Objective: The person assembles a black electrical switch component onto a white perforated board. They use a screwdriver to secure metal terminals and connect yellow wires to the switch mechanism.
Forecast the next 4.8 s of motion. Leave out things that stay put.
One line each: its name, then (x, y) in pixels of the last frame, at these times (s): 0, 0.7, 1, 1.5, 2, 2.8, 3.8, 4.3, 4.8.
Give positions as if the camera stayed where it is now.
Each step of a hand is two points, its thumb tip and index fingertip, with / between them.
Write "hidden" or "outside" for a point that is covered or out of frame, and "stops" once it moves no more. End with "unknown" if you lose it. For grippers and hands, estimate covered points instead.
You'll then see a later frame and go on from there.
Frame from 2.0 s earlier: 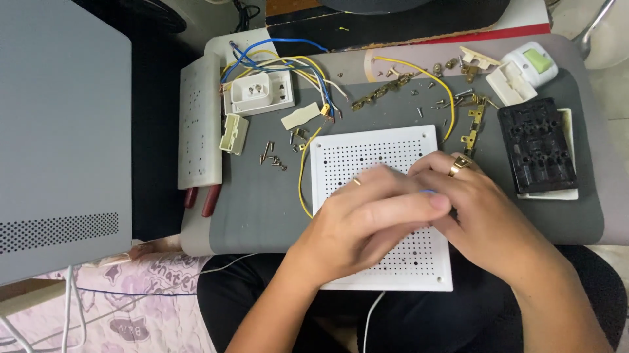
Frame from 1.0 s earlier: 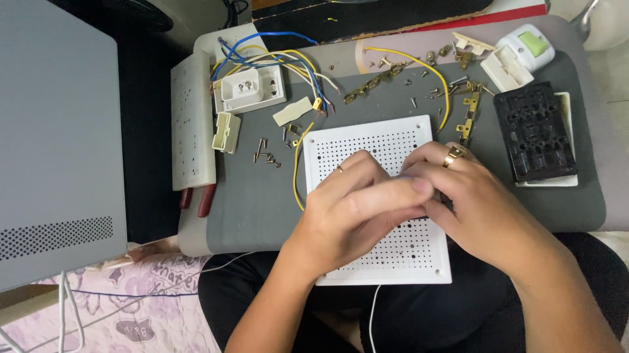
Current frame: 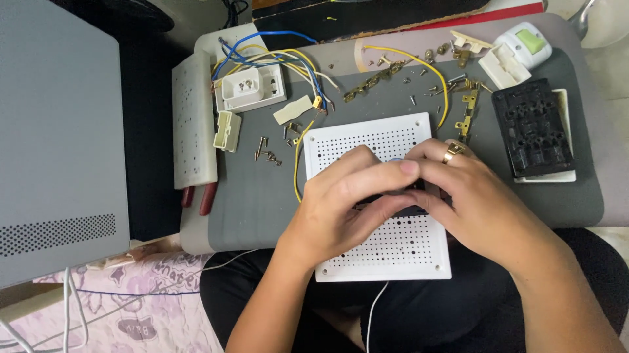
black switch block with brass terminals: (411, 199) (370, 198) (371, 198) (374, 197) (381, 197) (376, 200) (373, 203) (376, 204) (444, 183)
screwdriver with blue cap: (403, 175) (274, 169) (290, 170) (236, 158) (236, 154) (254, 158) (246, 169) (242, 159) (242, 181)
left hand: (413, 200)/(410, 170) (309, 174)/(241, 141) (322, 168)/(284, 130) (255, 162)/(197, 119) (252, 159)/(210, 109) (265, 167)/(271, 139) (273, 174)/(206, 131) (265, 171)/(209, 129) (254, 194)/(245, 172)
right hand: (404, 194)/(400, 183) (400, 197)/(397, 199) (399, 205)/(391, 201) (398, 209)/(395, 206) (396, 223)/(385, 172) (394, 218)/(392, 171) (390, 225)/(389, 179) (392, 228)/(391, 176) (492, 155)/(459, 124)

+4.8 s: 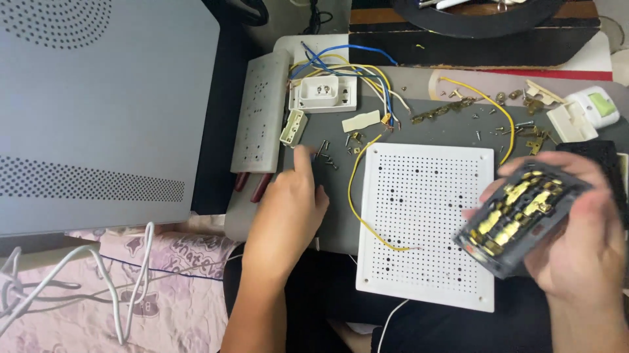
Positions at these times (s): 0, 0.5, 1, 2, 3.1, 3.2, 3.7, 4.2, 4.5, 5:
black switch block with brass terminals: (519, 216) (492, 240) (485, 246) (486, 240) (475, 241) (471, 241) (481, 239) (491, 236) (501, 235) (499, 227)
screwdriver with blue cap: (335, 175) (331, 196) stops
short yellow wire: (350, 204) (370, 228) (366, 264) (455, 228) hidden hidden (436, 225) (383, 312) (371, 324) (361, 331)
left hand: (314, 191)/(310, 168) (374, 157)/(368, 142) (399, 182)/(407, 186) (439, 224)/(445, 226) (450, 233)/(456, 232) (448, 232)/(453, 233) (450, 227)/(436, 234) (447, 228)/(466, 226) (454, 237)/(469, 232) (462, 249)/(453, 237)
right hand: (587, 197)/(540, 164) (531, 187)/(464, 173) (512, 192)/(452, 182) (472, 231)/(463, 179) (457, 233)/(459, 181) (455, 233)/(453, 181) (463, 235)/(470, 185) (479, 233)/(481, 183) (487, 219)/(496, 183) (468, 229)/(497, 175)

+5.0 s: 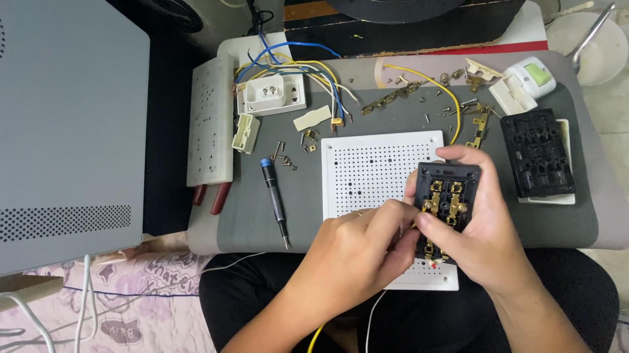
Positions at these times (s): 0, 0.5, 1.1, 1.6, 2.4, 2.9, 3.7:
black switch block with brass terminals: (444, 210) (438, 214) (431, 214) (422, 221) (426, 217) stops
screwdriver with blue cap: (276, 202) (273, 199) (270, 196) (366, 227) (391, 225) (396, 222) (396, 219)
short yellow wire: (317, 333) (375, 292) (384, 291) (387, 297) (391, 291) stops
left hand: (410, 236)/(400, 226) (305, 185)/(280, 193) (269, 190)/(244, 153) (368, 243)/(335, 218) (379, 247)/(386, 233) (394, 245)/(388, 223) (389, 242)/(385, 221)
right hand: (417, 215)/(438, 158) (416, 219)/(424, 168) (411, 221)/(417, 177) (399, 224)/(404, 184) (406, 220)/(412, 180) stops

